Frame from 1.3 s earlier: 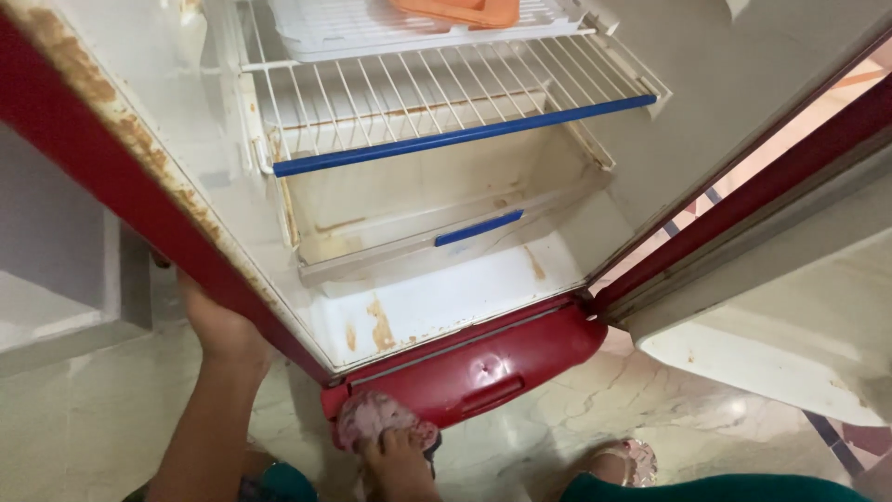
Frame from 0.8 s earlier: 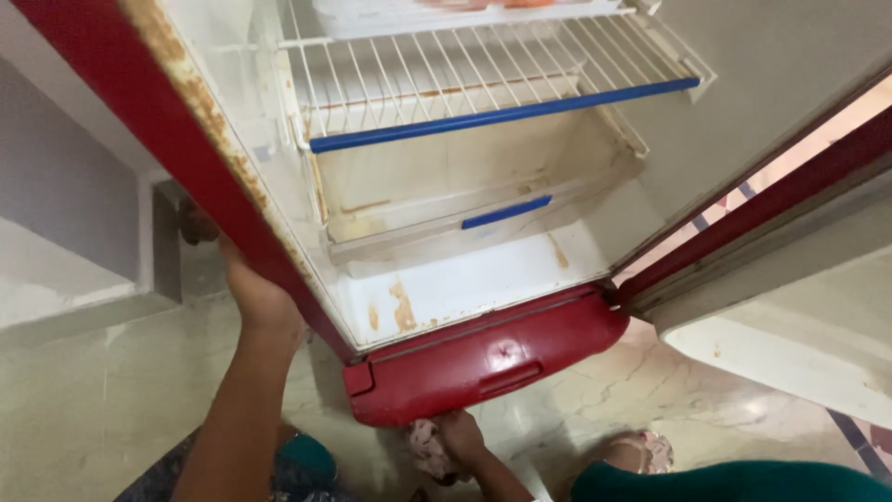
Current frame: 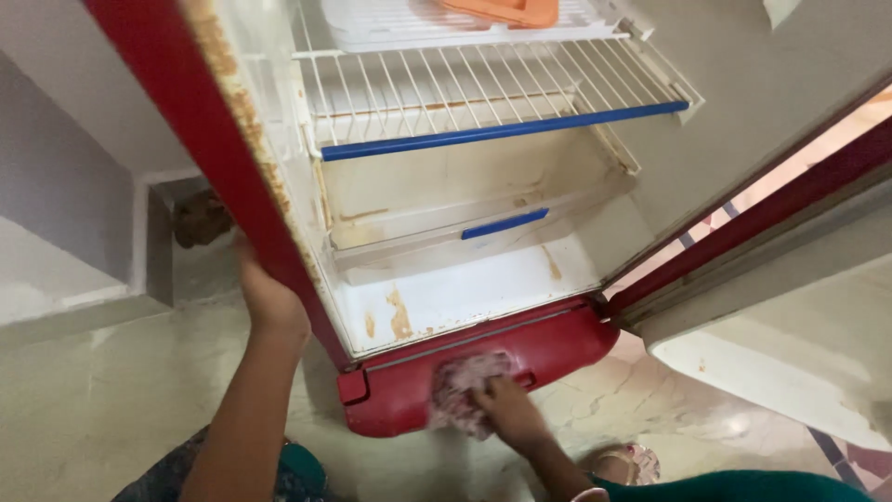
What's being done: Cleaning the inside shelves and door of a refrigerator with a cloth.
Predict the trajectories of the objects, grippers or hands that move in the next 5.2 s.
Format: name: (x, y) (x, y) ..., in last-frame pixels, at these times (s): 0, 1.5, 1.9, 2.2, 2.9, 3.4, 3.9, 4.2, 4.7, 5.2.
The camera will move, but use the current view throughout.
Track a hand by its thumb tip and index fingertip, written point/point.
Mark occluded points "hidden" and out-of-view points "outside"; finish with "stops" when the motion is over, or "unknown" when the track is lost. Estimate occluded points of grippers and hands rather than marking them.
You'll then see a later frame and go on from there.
pink patterned cloth: (464, 390) (509, 385) (469, 393) (480, 381) (506, 416) (504, 402) (514, 399) (508, 393) (552, 394) (542, 404)
left hand: (234, 235)/(271, 205) (484, 361)/(483, 347) (457, 312)/(444, 297) (464, 311)/(449, 290) (486, 338)/(468, 340) (495, 347)/(468, 332) (451, 344)/(442, 334) (419, 344)/(418, 324) (454, 320)/(431, 330) (440, 406)/(434, 387)
right hand: (481, 423)/(472, 397) (569, 288)/(548, 294) (532, 332)/(533, 314) (548, 303)/(552, 319) (542, 332)/(560, 329) (516, 361)/(523, 360) (580, 315)/(568, 324) (605, 342)/(606, 322) (712, 308)/(687, 290) (684, 323)/(668, 337)

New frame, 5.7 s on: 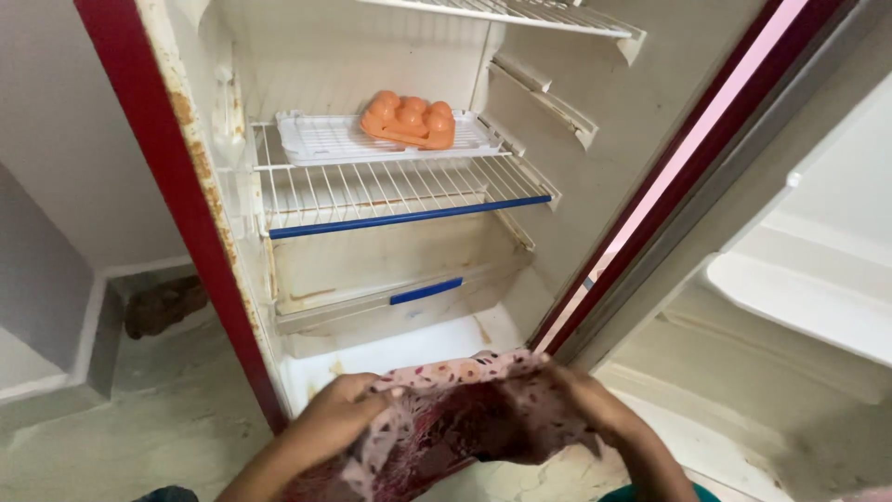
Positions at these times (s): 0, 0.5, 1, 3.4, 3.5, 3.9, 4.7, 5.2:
pink patterned cloth: (467, 416) (446, 416) (505, 413) (147, 23) (163, 113) (265, 361) (368, 283) (102, 93)
left hand: (392, 403)/(387, 415) (446, 446)/(421, 361) (441, 464)/(452, 435) outside (194, 75)/outside (300, 396)/(246, 369) (201, 309)/(144, 284) (77, 329)/(133, 333)
right hand: (552, 355)/(534, 383) (465, 386)/(453, 396) (596, 320)/(576, 328) unknown

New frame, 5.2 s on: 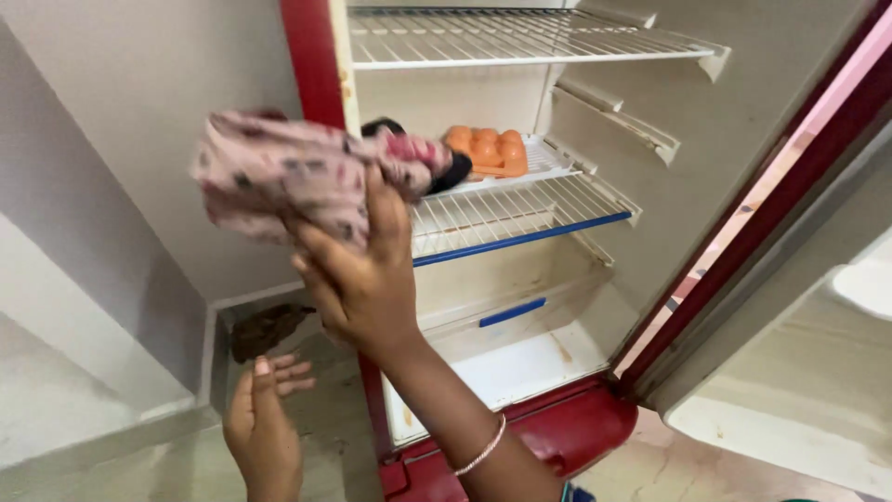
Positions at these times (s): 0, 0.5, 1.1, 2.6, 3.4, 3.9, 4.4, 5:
pink patterned cloth: (314, 174) (410, 435) (343, 304) (527, 378) (518, 438) (593, 421) (535, 438) outside
red fridge base drawer: (530, 446) (530, 446) (530, 446) (530, 446) (530, 446) (530, 446) (530, 446) (500, 425)
left hand: (260, 360)/(292, 362) (231, 356)/(271, 360) (248, 360)/(275, 389) (282, 304)/(303, 279) (282, 272)/(301, 254) unknown
right hand: (303, 260)/(298, 224) (424, 414)/(415, 409) (352, 334)/(363, 317) (525, 405)/(547, 372) (516, 468)/(526, 438) (592, 428)/(603, 409) (525, 443)/(534, 433) (486, 470)/(478, 429)

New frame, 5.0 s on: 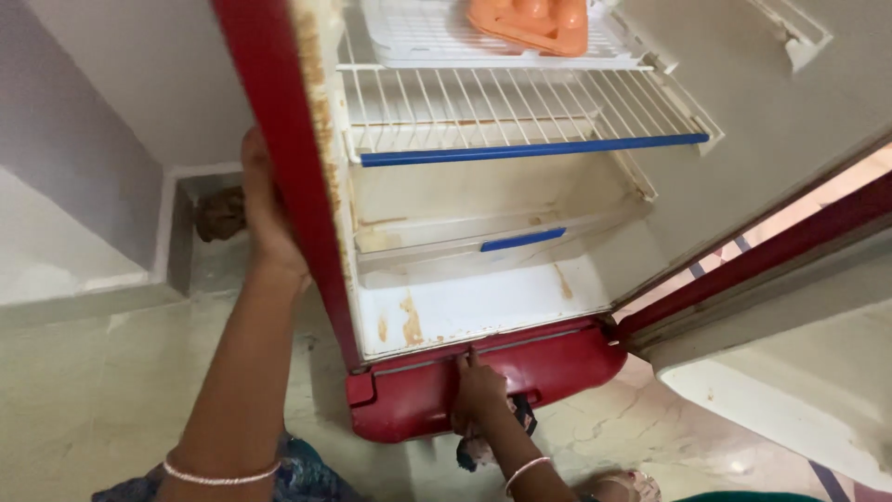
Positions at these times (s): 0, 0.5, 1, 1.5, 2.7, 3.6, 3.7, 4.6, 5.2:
pink patterned cloth: (495, 432) (518, 443) (417, 387) (578, 351) (469, 371) (418, 394) (420, 381) (478, 457) (668, 405)
red fridge base drawer: (495, 379) (498, 411) (510, 410) stops
left hand: (253, 148)/(287, 120) (272, 133)/(292, 112) (270, 146)/(297, 113) (292, 129)/(308, 111) (267, 142)/(293, 120) (254, 279)/(257, 261) (436, 393)/(425, 376) (511, 376)/(500, 361) unknown
right hand: (464, 396)/(463, 355) (460, 400)/(463, 397) (428, 413)/(418, 395) (561, 373)/(574, 348) (471, 368)/(477, 352) (423, 406)/(420, 384) (432, 388)/(428, 364) (462, 436)/(471, 421) (652, 375)/(647, 366)

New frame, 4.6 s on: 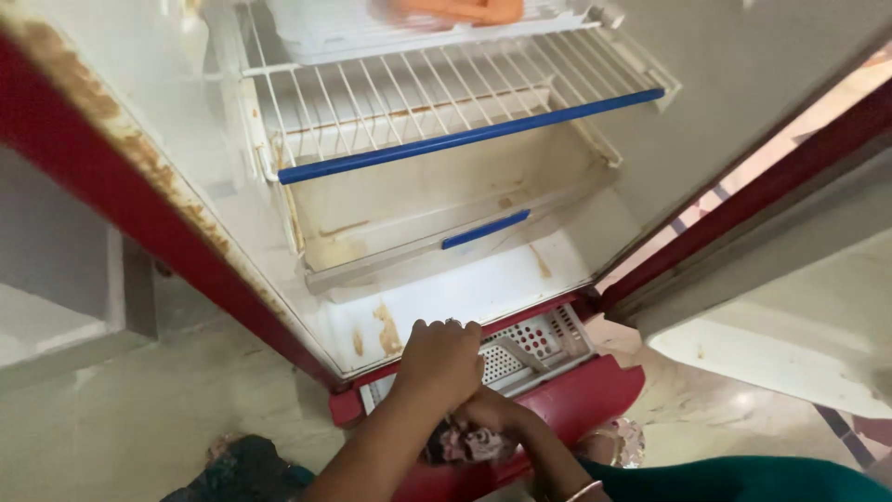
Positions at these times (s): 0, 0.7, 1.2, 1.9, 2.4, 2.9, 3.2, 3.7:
pink patterned cloth: (468, 441) (638, 361) (604, 364) (519, 302) (525, 219) (480, 240) (466, 246) (461, 243)
red fridge base drawer: (537, 404) (537, 404) (515, 393) (491, 381) (526, 365) stops
refrigerator door with white shelves: (787, 293) (787, 293) (787, 293) (787, 293) (787, 293) outside outside outside
right hand: (448, 424)/(457, 407) (618, 334)/(614, 325) (586, 339)/(586, 316) (520, 292)/(522, 287) (543, 215)/(526, 200) outside outside outside

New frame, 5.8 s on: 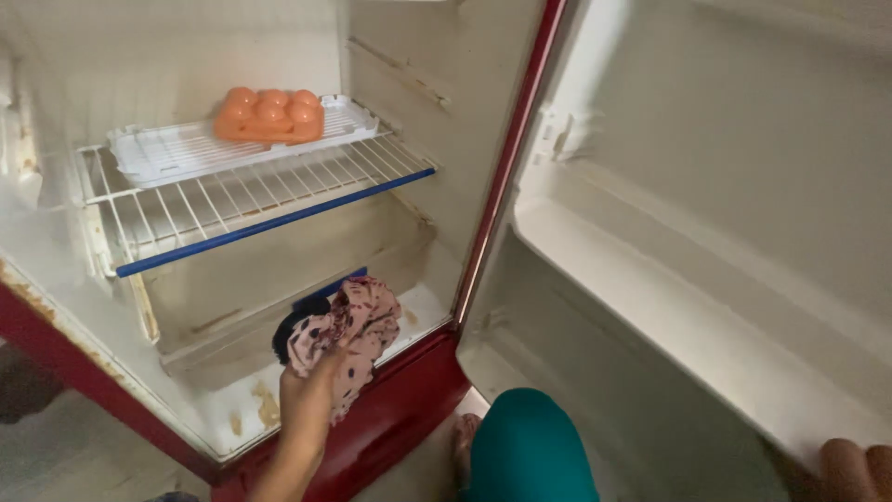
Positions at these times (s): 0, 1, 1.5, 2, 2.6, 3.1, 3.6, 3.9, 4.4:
pink patterned cloth: (343, 335) (576, 184) outside (640, 203) (613, 218) outside (584, 183) (868, 313) (628, 203)
refrigerator door with white shelves: (683, 251) hidden hidden hidden (747, 271) (717, 248) (738, 255) (725, 254) (729, 236)
left hand: (338, 345)/(339, 339) (597, 235)/(581, 209) (831, 413)/(820, 393) (633, 238)/(626, 215) (642, 265)/(627, 210) outside (587, 202)/(569, 182) (865, 331)/(857, 312) (632, 220)/(619, 201)

